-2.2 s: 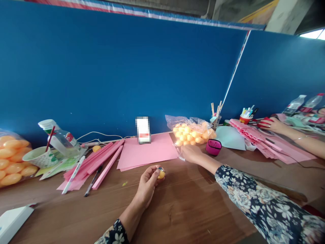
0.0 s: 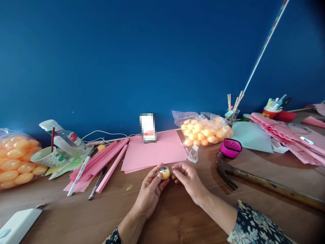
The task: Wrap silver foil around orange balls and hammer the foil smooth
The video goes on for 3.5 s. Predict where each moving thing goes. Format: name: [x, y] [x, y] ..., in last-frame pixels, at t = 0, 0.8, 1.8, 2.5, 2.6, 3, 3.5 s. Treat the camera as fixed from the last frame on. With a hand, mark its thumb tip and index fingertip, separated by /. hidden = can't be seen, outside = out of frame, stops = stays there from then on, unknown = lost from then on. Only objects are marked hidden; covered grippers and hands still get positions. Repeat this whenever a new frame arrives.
left hand: [160, 173]/[162, 164] [166, 178]/[163, 164] stops
right hand: [173, 170]/[173, 170] [173, 171]/[173, 172] [174, 172]/[172, 172] [172, 174]/[171, 177] stops

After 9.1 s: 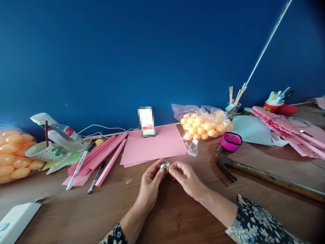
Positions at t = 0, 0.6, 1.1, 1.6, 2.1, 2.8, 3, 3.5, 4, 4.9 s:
claw hammer with wooden handle: [263, 176] [263, 176] [263, 176] [263, 176] [263, 176] [263, 176] [263, 176] [269, 178] [249, 188] [214, 209]
left hand: [163, 169]/[162, 159] [163, 169]/[163, 158] [164, 169]/[163, 159] [165, 169]/[164, 160] [165, 170]/[164, 160] [165, 168]/[163, 160] [162, 169]/[164, 162] [169, 176]/[166, 160] [170, 176]/[166, 161] [173, 180]/[169, 161]
right hand: [171, 169]/[171, 173] [170, 168]/[171, 173] [171, 169]/[172, 173] [171, 169]/[171, 172] [170, 168]/[171, 171] [171, 166]/[171, 169] [183, 172]/[181, 169] [253, 175]/[243, 165] [240, 183]/[233, 177] [200, 194]/[198, 202]

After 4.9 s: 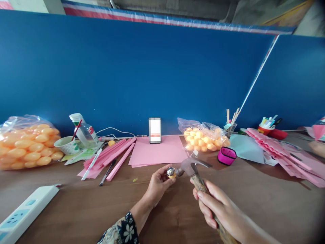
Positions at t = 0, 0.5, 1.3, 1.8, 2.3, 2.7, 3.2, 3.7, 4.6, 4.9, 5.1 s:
left hand: [177, 179]/[173, 164] [178, 180]/[175, 166] [179, 181]/[178, 169] [180, 182]/[179, 171] [180, 183]/[178, 172] [180, 182]/[178, 172] [179, 181]/[176, 171] [178, 181]/[174, 169] [177, 177]/[175, 168] [179, 183]/[175, 167] [179, 185]/[176, 170]

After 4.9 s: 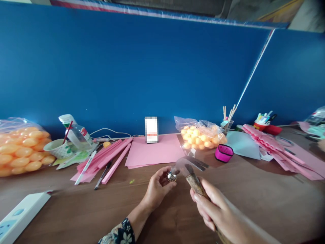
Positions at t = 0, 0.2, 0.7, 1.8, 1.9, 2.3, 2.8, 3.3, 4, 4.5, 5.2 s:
orange ball partly covered in silver: [172, 177] [171, 177] [172, 177] [170, 175] [169, 173] stops
claw hammer with wooden handle: [206, 204] [204, 206] [206, 205] [206, 206] [208, 205] [227, 196] [246, 198] [260, 200] stops
left hand: [177, 184]/[172, 168] [177, 185]/[173, 170] [178, 186]/[173, 166] [171, 176]/[173, 167] [170, 175]/[173, 168] [166, 172]/[170, 168] [163, 169]/[170, 169] [165, 170]/[170, 170] stops
right hand: [193, 191]/[190, 192] [191, 192]/[190, 195] [193, 191]/[191, 197] [196, 189]/[194, 195] [198, 188]/[195, 195] [217, 192]/[210, 181] [231, 190]/[223, 179] [212, 169]/[208, 168] [188, 155]/[189, 153] [192, 148]/[193, 150] [174, 164]/[175, 165]

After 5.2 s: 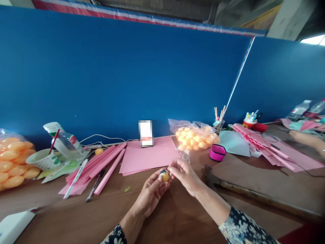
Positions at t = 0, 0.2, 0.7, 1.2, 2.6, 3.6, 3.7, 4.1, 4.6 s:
left hand: [162, 176]/[165, 168] [162, 176]/[164, 168] [160, 174]/[159, 164] [160, 175]/[158, 164] [163, 176]/[160, 165] stops
right hand: [169, 168]/[170, 169] [169, 165]/[170, 166] [171, 169]/[170, 170] [169, 170]/[170, 172] [168, 173]/[167, 177] stops

